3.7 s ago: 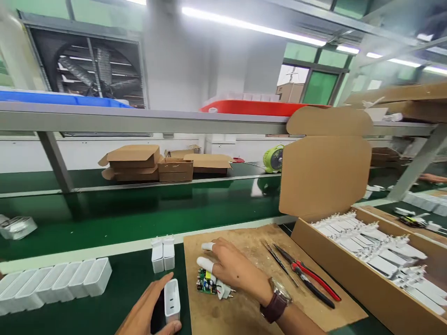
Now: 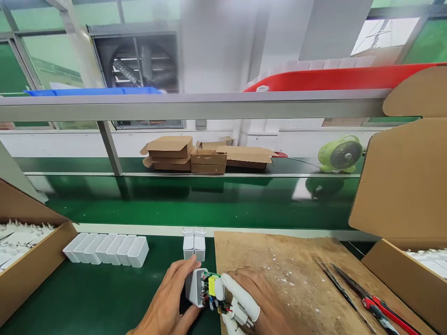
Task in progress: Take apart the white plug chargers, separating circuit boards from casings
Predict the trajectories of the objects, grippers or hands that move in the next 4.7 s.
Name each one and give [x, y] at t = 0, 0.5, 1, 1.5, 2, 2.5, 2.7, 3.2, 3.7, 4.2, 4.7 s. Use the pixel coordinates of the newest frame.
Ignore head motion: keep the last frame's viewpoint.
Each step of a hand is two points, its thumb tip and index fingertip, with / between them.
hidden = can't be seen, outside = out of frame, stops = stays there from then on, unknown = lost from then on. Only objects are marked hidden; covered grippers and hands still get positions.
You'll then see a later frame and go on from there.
white charger casing: [196, 288] [195, 290] [196, 291] [196, 291] [204, 294] [202, 294] [200, 294] [203, 295] [201, 296] [205, 302] [204, 300]
circuit board with white plug cap: [217, 291] [216, 292] [216, 292] [214, 292] [209, 302] [199, 276] [197, 274] [202, 280] [204, 284] [205, 287] [198, 283]
left hand: [191, 295]/[195, 258] [187, 297]/[197, 259] [188, 297]/[197, 259] [189, 297]/[196, 260] [197, 315]/[202, 267] [199, 300]/[195, 252] [193, 287]/[197, 251] [202, 280]/[207, 260] [177, 264]/[188, 254] [196, 303]/[208, 278] [193, 291]/[199, 276]
right hand: [241, 311]/[217, 271] [238, 306]/[215, 274] [236, 309]/[213, 275] [237, 310]/[215, 280] outside/[215, 279] [214, 299]/[201, 290] [214, 296]/[196, 288] [223, 310]/[199, 292] [221, 307]/[199, 296] [222, 310]/[199, 297] [214, 308]/[202, 297]

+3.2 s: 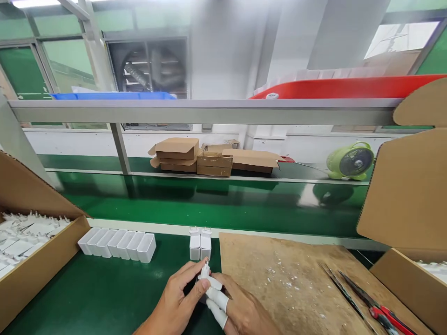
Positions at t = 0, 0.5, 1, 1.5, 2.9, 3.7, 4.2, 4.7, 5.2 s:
white charger casing: [208, 294] [206, 295] [211, 302] [210, 299] [210, 299] [180, 258] [185, 251] [185, 251] [185, 245]
circuit board with white plug cap: [208, 280] [210, 284] [211, 286] [204, 282] [209, 290] [179, 248] [185, 241] [185, 241] [186, 236]
left hand: [208, 279]/[213, 260] [185, 263]/[194, 254] [203, 301]/[214, 278] [199, 290]/[205, 275] [204, 312]/[215, 279] [177, 257]/[178, 232] [166, 242]/[166, 223] unknown
right hand: [228, 311]/[205, 291] [226, 308]/[205, 295] [227, 311]/[205, 296] [219, 308]/[207, 296] [213, 311]/[214, 281] [220, 297]/[217, 278] unknown

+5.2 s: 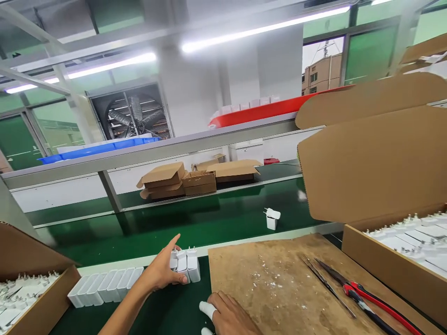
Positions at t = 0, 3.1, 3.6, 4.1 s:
white charger casing: [137, 280] hidden hidden [189, 321]
circuit board with white plug cap: hidden [280, 220] [253, 219] [221, 302]
right hand: [212, 329]/[206, 316] [258, 234]/[259, 225] [249, 221]/[251, 220] [220, 271]/[225, 281]

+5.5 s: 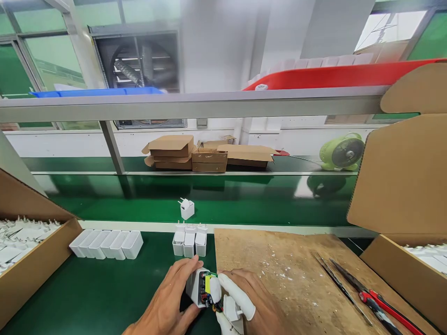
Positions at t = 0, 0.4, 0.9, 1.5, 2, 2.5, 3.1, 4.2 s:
white charger casing: [196, 287] [196, 288] [196, 288] [198, 300] [204, 297] [200, 287] [202, 289] [200, 292]
circuit board with white plug cap: [216, 291] [215, 291] [214, 290] [216, 303] [195, 297] [189, 288] [198, 277] [198, 281]
left hand: [194, 295]/[197, 258] [196, 297]/[197, 258] [196, 296]/[197, 258] [193, 308]/[199, 268] unknown
right hand: [232, 310]/[217, 274] [234, 313]/[217, 270] [232, 309]/[216, 269] [219, 322]/[209, 282] [213, 317]/[205, 285] [210, 297]/[195, 287] [226, 315]/[207, 301] [217, 303]/[197, 289]

